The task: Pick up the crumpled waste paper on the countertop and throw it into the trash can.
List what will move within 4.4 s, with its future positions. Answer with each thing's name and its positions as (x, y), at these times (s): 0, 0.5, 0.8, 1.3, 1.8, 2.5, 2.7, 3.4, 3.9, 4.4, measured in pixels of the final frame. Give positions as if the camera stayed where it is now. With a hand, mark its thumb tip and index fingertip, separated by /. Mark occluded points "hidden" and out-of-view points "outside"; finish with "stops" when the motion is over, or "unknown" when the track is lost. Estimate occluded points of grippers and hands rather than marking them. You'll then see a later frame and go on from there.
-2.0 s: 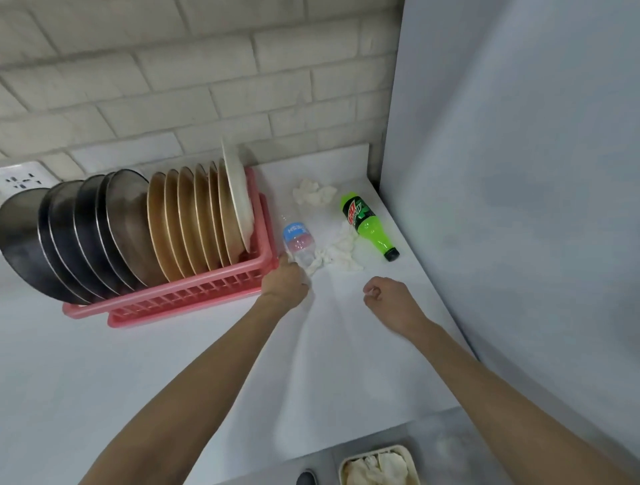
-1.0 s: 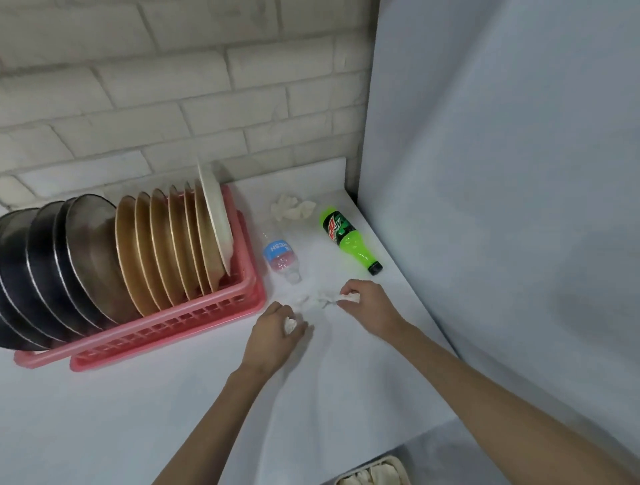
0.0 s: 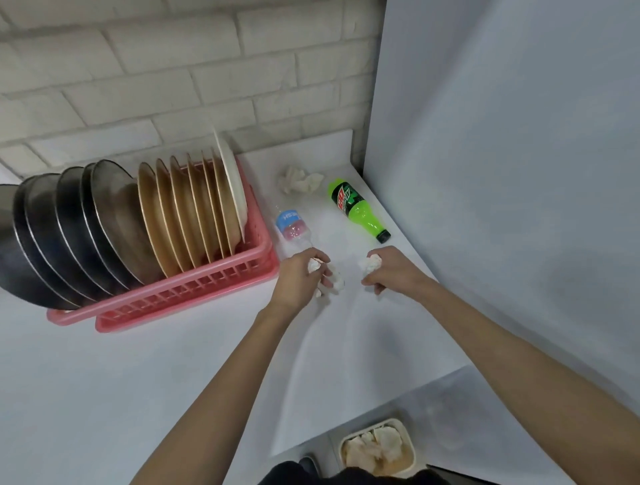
small crumpled white tissue: (314, 266) (342, 313) (362, 347) (402, 413) (383, 447) (367, 474) (365, 459) (374, 449) hidden hidden
crumpled white tissue: (372, 264) hidden hidden hidden hidden hidden hidden (383, 463) hidden hidden
twisted white tissue: (332, 283) (327, 275) stops
left hand: (319, 267)/(326, 265) (357, 231)/(339, 261) (381, 296)/(359, 322) (434, 429)/(391, 436) outside (371, 483)/(372, 484) (368, 465)/(371, 465) (359, 464)/(367, 464) (386, 480)/outside outside/(422, 468)
right hand: (364, 283)/(375, 273) (366, 244)/(390, 261) (393, 312)/(390, 327) (450, 446)/outside outside outside outside (382, 480)/(393, 468) outside outside

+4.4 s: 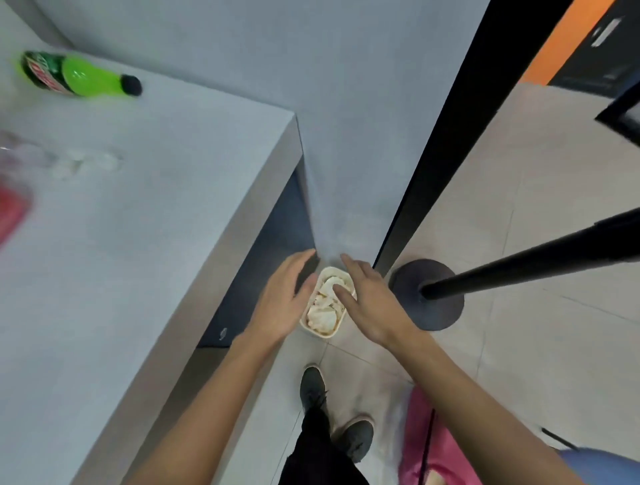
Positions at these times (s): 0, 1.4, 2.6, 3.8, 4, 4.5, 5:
large crumpled white tissue: outside outside outside outside outside (78, 105) (222, 181)
left hand: (314, 274)/(313, 250) (116, 166)/(103, 148) (58, 151)/(75, 168) (61, 158)/(70, 168) (60, 167)/(73, 170) (50, 157)/(75, 196) (155, 194)/(180, 247)
right hand: (336, 284)/(343, 252) (153, 161)/(158, 141) outside outside outside/(13, 95) (65, 120)/(69, 133) (170, 191)/(213, 215)

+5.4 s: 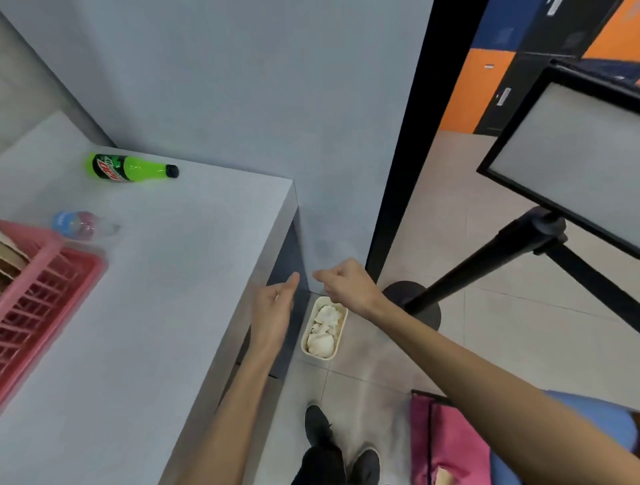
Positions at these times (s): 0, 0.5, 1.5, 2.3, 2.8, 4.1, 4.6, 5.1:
large crumpled white tissue: hidden hidden (342, 324) (331, 311) hidden hidden hidden hidden
left hand: (295, 275)/(278, 307) (305, 291)/(304, 320) (321, 332)/(325, 330) (328, 358)/(315, 331) (323, 345)/(320, 335) (276, 329)/(274, 310) (154, 250)/(143, 234) (125, 225)/(101, 217)
right hand: (314, 271)/(338, 292) (334, 291)/(350, 314) (339, 332)/(338, 331) (330, 319)/(331, 306) (339, 325)/(339, 313) (310, 311)/(293, 296) (206, 225)/(192, 213) (169, 173)/(158, 160)

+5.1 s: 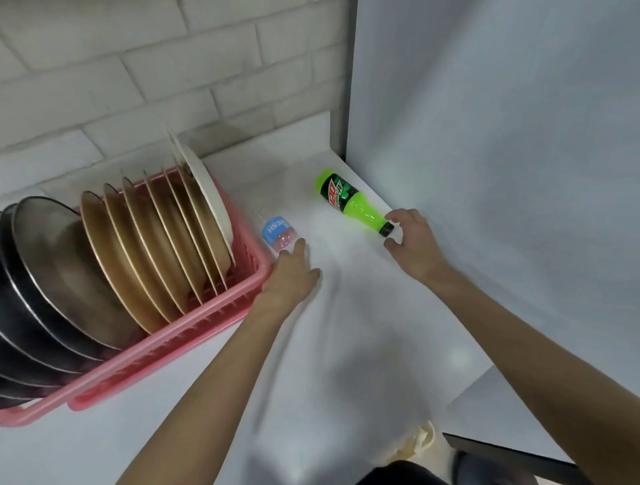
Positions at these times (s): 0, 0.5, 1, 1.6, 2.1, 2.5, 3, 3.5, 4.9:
clear plastic water bottle: (278, 233) (298, 231) (361, 287) outside outside outside (406, 450) (396, 440) (393, 424)
green Mountain Dew bottle: (351, 201) (353, 204) (442, 277) outside outside outside outside (416, 461) (399, 437)
left hand: (318, 269)/(303, 243) (319, 271)/(320, 241) (381, 300)/(375, 280) outside/(491, 480) outside (434, 445)/(430, 457) (430, 430)/(422, 437) (412, 431)/(417, 434) (383, 438)/(392, 423)
right hand: (390, 243)/(387, 221) (377, 236)/(385, 231) (466, 297)/(470, 289) outside outside outside outside (428, 434)/(431, 432) (383, 439)/(393, 421)

